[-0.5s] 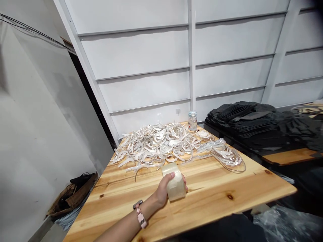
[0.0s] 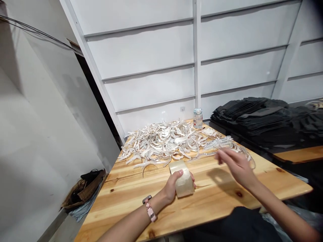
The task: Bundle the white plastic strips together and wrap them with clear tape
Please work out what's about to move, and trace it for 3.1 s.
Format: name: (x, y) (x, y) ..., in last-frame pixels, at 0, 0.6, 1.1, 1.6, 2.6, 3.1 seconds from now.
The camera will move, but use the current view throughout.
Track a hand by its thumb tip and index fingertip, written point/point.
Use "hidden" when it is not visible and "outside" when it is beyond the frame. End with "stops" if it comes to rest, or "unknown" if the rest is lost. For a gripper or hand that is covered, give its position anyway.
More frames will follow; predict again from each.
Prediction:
roll of clear tape: (182, 179) (183, 178) (180, 178) (180, 179) (182, 180) (176, 175)
curved glossy gold-faced plastic strip: hidden hidden hidden hidden (194, 152) (216, 213)
left hand: (181, 170)/(192, 179) (183, 170)/(192, 178) (181, 171)/(192, 180) (181, 175)/(192, 182) (182, 176)/(193, 188) (171, 161)/(181, 166)
right hand: (221, 157)/(220, 166) (203, 169)/(202, 168) (202, 171)/(199, 167) (175, 152)/(172, 148) (194, 154)/(191, 150) (223, 225)/(218, 215)

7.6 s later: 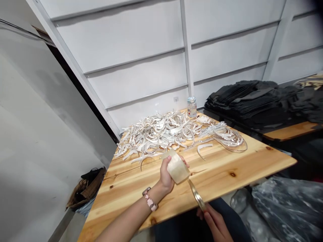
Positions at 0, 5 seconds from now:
roll of clear tape: (176, 167) (184, 172)
curved glossy gold-faced plastic strip: (197, 196) (201, 203)
left hand: (171, 156)/(183, 161) (192, 177)/(193, 173)
right hand: (204, 214)/(199, 221) (203, 222)/(195, 220)

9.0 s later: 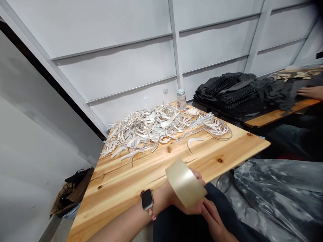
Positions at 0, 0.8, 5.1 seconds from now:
roll of clear tape: (185, 184) (176, 165) (173, 163)
curved white plastic strip: (192, 141) (192, 141) (214, 168)
left hand: (189, 173)/(186, 172) (186, 174)/(189, 171) (178, 164)/(186, 168)
right hand: (201, 209)/(195, 201) (198, 207)/(192, 209) (220, 186)/(214, 185)

